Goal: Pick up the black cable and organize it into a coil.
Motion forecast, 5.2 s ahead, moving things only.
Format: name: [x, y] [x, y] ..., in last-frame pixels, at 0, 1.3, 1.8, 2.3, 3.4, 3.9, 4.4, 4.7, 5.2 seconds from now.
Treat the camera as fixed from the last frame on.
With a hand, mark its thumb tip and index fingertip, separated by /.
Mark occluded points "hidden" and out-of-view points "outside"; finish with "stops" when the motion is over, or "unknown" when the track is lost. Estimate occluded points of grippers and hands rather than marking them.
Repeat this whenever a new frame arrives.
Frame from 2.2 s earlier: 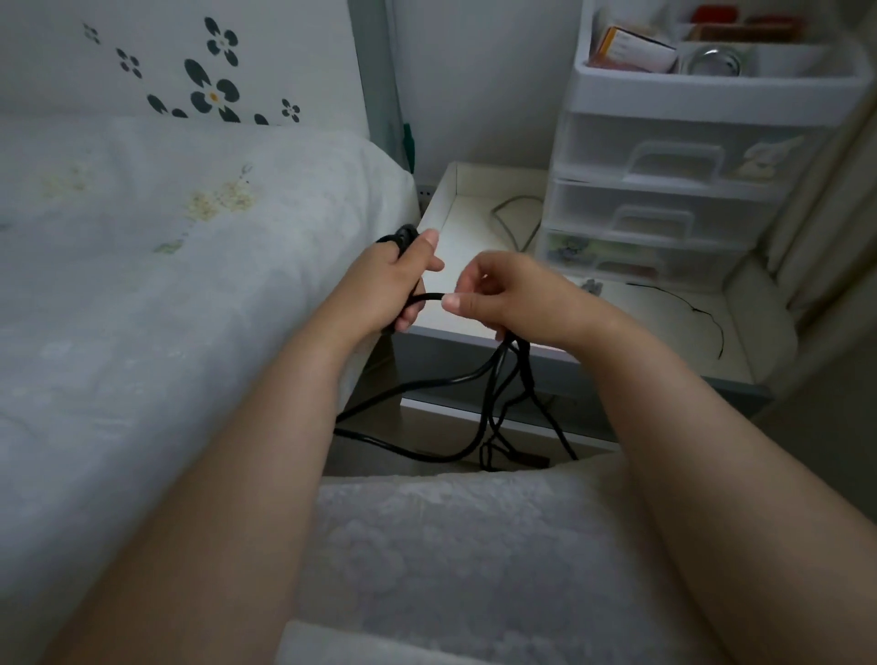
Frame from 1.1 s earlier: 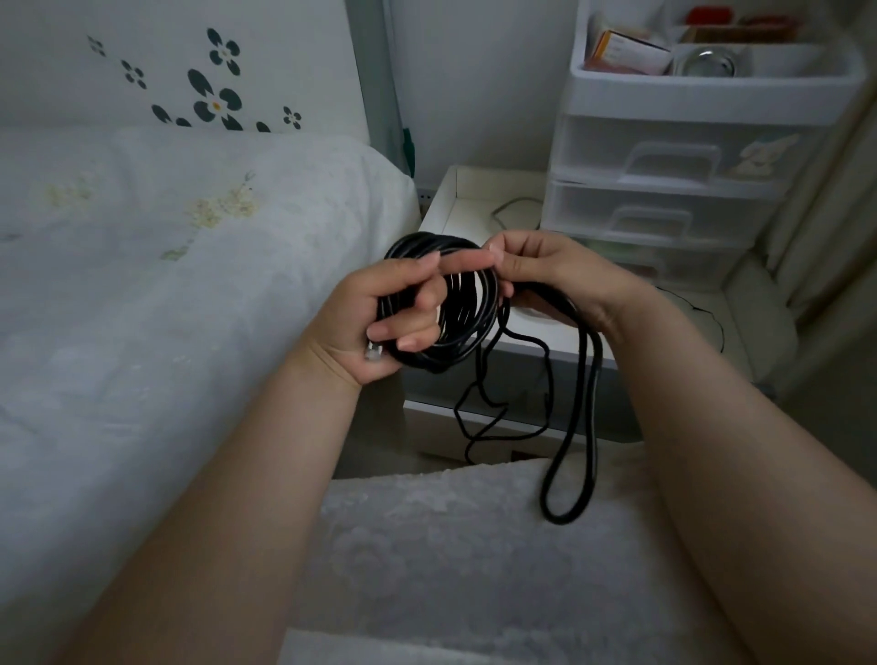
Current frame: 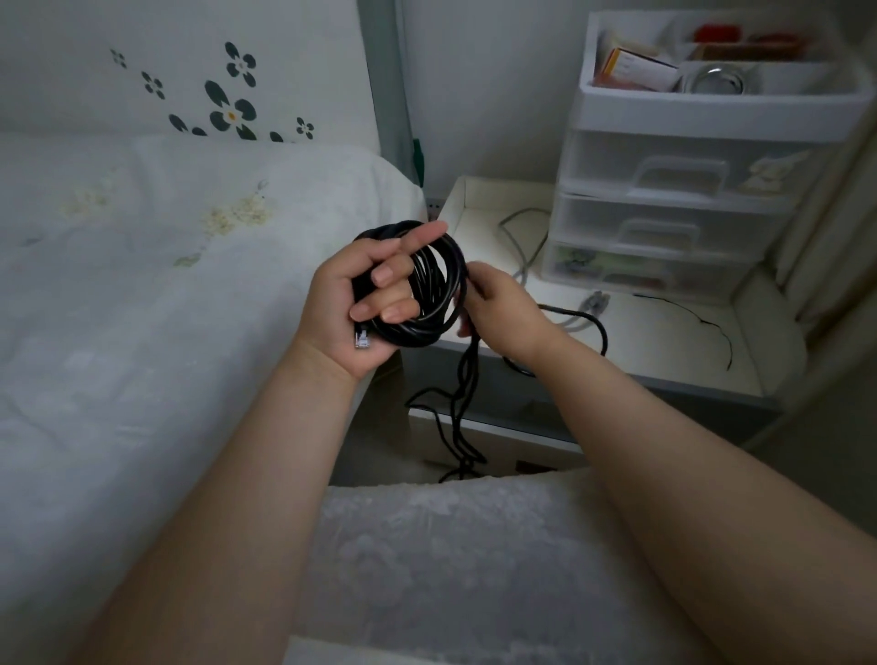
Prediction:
black cable: [436, 285] [327, 241] [390, 243] [425, 338] [370, 258] [404, 291] [395, 275] [359, 257] [425, 316]
left hand: [401, 250]/[447, 233] [368, 232]/[360, 210] [455, 256]/[415, 285] [447, 269]/[438, 360] [412, 273]/[393, 290] [440, 310]/[414, 330] [425, 298]/[410, 312] [395, 263]/[379, 294] [444, 366]/[410, 355]
right hand: [456, 274]/[449, 290] [437, 390]/[405, 333] [415, 341]/[407, 333] [421, 355]/[445, 328] [461, 322]/[462, 337] [462, 292]/[472, 307] [461, 290]/[496, 288] [477, 379]/[478, 308] [448, 262]/[464, 278]

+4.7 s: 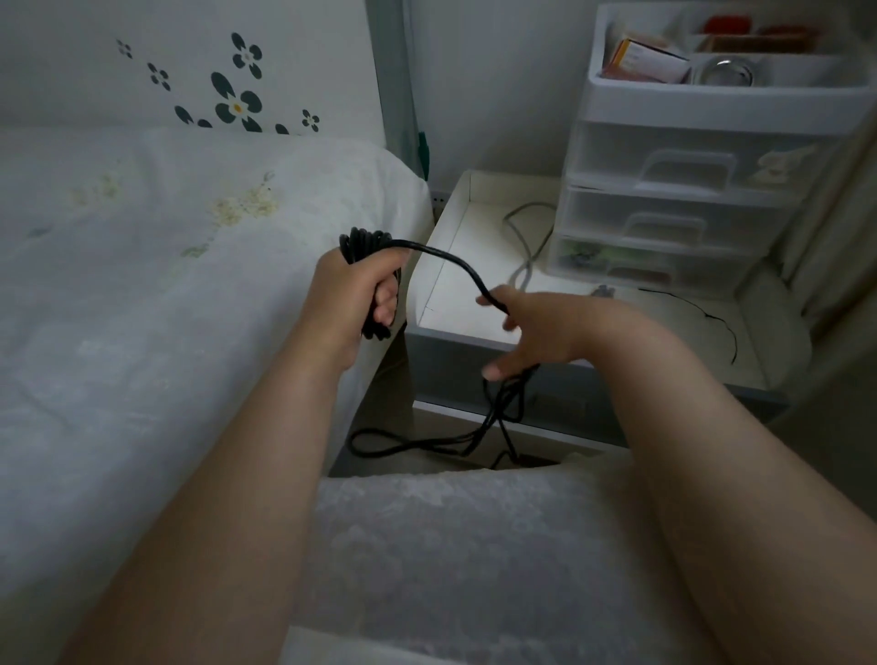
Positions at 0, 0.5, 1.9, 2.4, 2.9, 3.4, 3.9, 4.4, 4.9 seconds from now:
black cable: [367, 247] [433, 305] [394, 273] [371, 228] [442, 314] [421, 264] [435, 256] [374, 273] [421, 331]
left hand: [403, 254]/[387, 283] [451, 355]/[418, 344] [353, 216]/[364, 234] [415, 213]/[401, 208] [400, 200]/[412, 240] [414, 233]/[438, 286] [435, 229]/[433, 310] [368, 248]/[348, 267] [415, 276]/[402, 304]
right hand: [483, 369]/[483, 300] [455, 252]/[471, 268] [440, 367]/[428, 318] [416, 360]/[409, 343] [509, 213]/[427, 297] [453, 253]/[432, 279] [474, 252]/[436, 262] [482, 280]/[507, 261] [403, 297]/[427, 277]

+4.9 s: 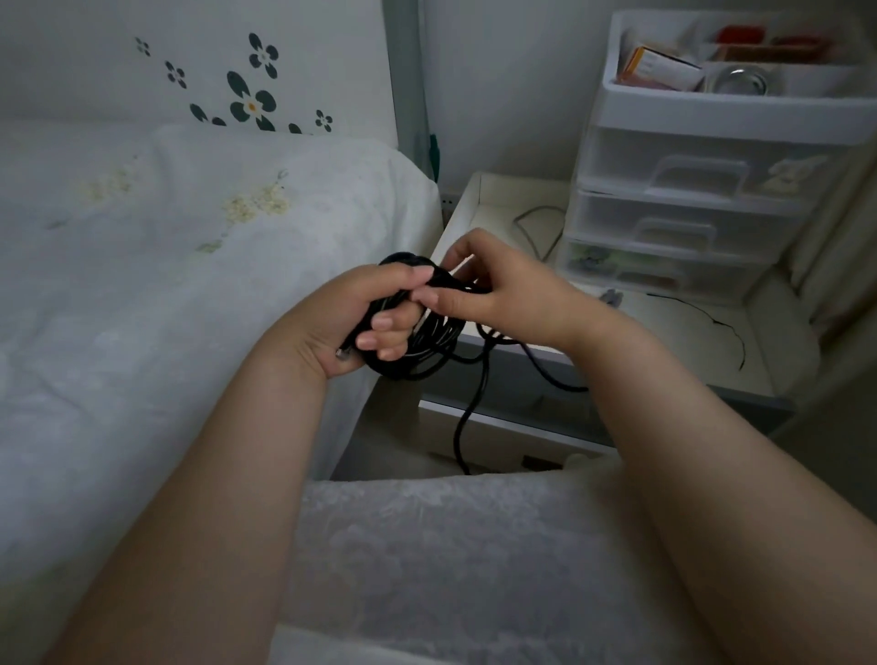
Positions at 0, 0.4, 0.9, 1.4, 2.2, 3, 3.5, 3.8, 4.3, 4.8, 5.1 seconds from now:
black cable: [436, 329] [444, 326] [471, 323] [400, 266] [398, 246] [363, 239] [391, 245] [409, 241] [361, 253] [366, 249] [335, 271]
left hand: [431, 275]/[417, 302] [480, 377]/[440, 372] [458, 274]/[445, 316] [347, 209]/[339, 241] [321, 189]/[337, 216] [388, 219]/[402, 257] [426, 218]/[452, 249] [441, 218]/[459, 256] [300, 177]/[326, 219] [299, 180]/[331, 223] [263, 202]/[291, 229]
right hand: [419, 295]/[442, 276] [477, 312]/[491, 311] [483, 311]/[491, 316] [452, 327]/[441, 325] [518, 284]/[497, 288] [599, 198]/[570, 195] [481, 245]/[467, 240] [511, 224]/[491, 233] [548, 261]/[527, 271] [582, 226]/[572, 202] [550, 317]/[528, 323]

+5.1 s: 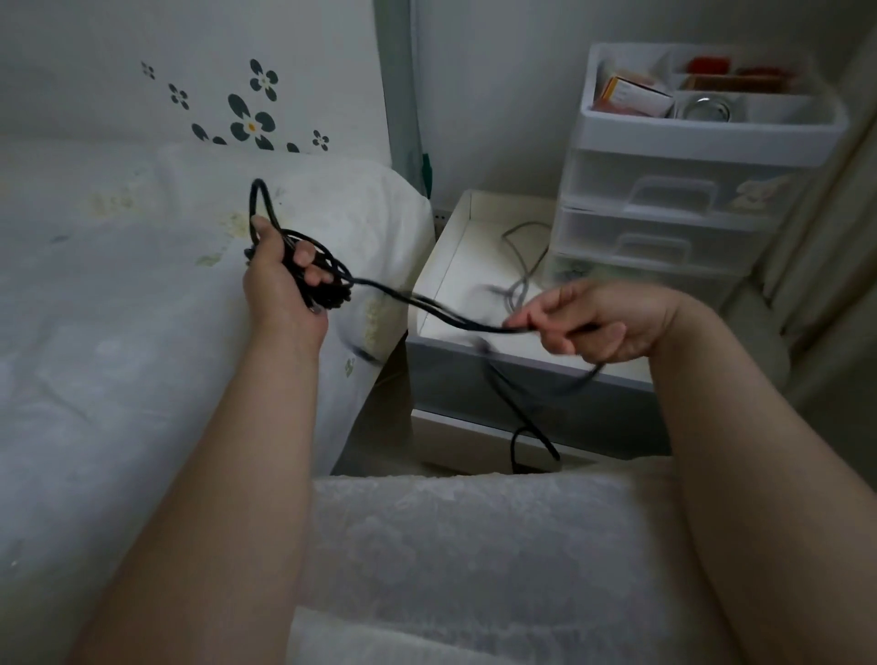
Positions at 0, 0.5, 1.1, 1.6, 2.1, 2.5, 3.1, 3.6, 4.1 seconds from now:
black cable: [329, 282] [407, 271] [452, 311] [388, 267] [328, 227] [407, 267] [399, 270] [444, 324] [420, 321]
left hand: [262, 218]/[288, 243] [405, 230]/[413, 271] [454, 278]/[415, 335] [307, 204]/[338, 236] [368, 198]/[369, 243] [447, 251]/[444, 313] [438, 310]/[406, 312] [470, 348]/[424, 364] [416, 312]/[385, 343]
right hand: [531, 325]/[510, 331] [449, 248]/[433, 255] [485, 232]/[480, 270] [422, 318]/[417, 321] [423, 354]/[407, 345] [454, 309]/[452, 291] [469, 390]/[476, 378] [464, 303]/[472, 301] [479, 318]/[463, 302]

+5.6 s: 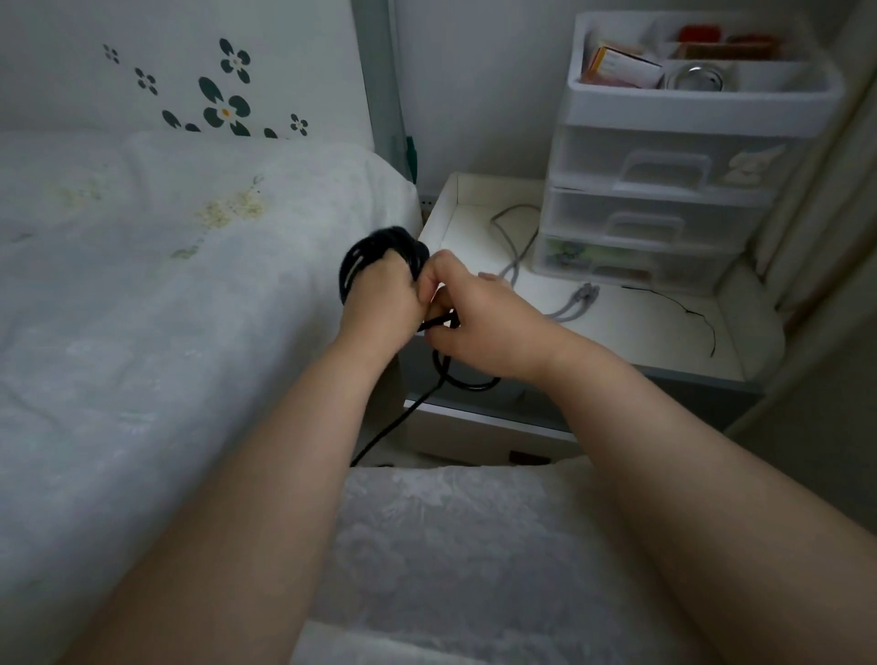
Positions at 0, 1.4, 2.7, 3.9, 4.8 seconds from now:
black cable: [395, 244] [426, 340] [329, 232] [446, 347] [307, 243]
left hand: [427, 267]/[414, 287] [417, 245]/[424, 303] [366, 219]/[353, 259] [461, 275]/[463, 297] [333, 236]/[313, 259]
right hand: [435, 331]/[427, 298] [428, 281]/[405, 258] [547, 192]/[547, 221] [541, 177]/[513, 177] [528, 295]/[533, 268]

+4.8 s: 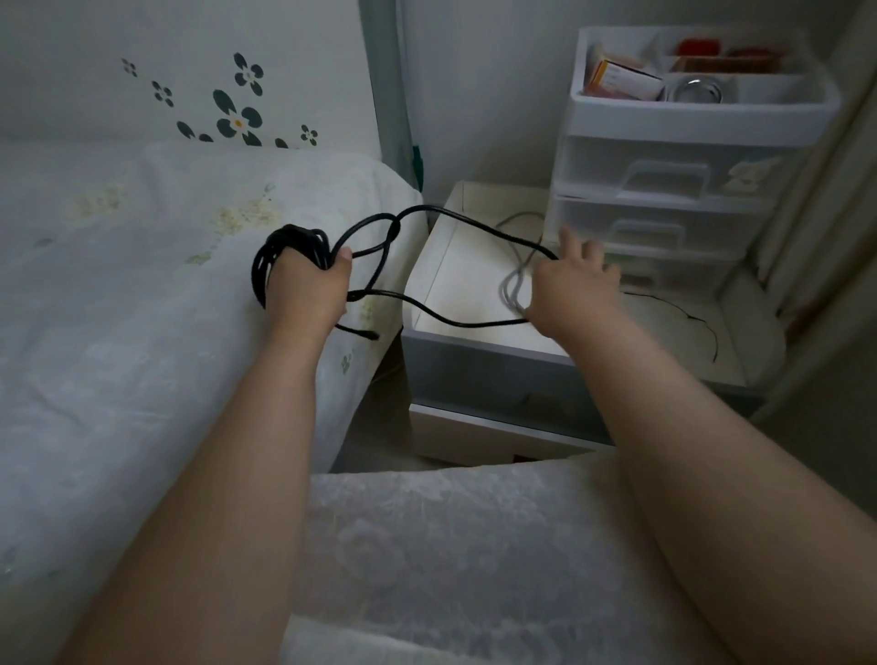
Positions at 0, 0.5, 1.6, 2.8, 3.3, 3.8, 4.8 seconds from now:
black cable: [318, 250] [368, 263] [362, 260] [365, 257] [346, 255] [348, 261] [384, 251]
left hand: [343, 243]/[324, 265] [392, 272]/[384, 290] [396, 266]/[394, 299] [393, 267]/[376, 293] [380, 259]/[365, 281] [382, 259]/[366, 292] [330, 203]/[337, 225]
right hand: [531, 300]/[537, 274] [403, 319]/[419, 306] [468, 216]/[441, 271] [465, 234]/[452, 233] [458, 258]/[431, 246] [506, 190]/[456, 220] [442, 289]/[431, 316]

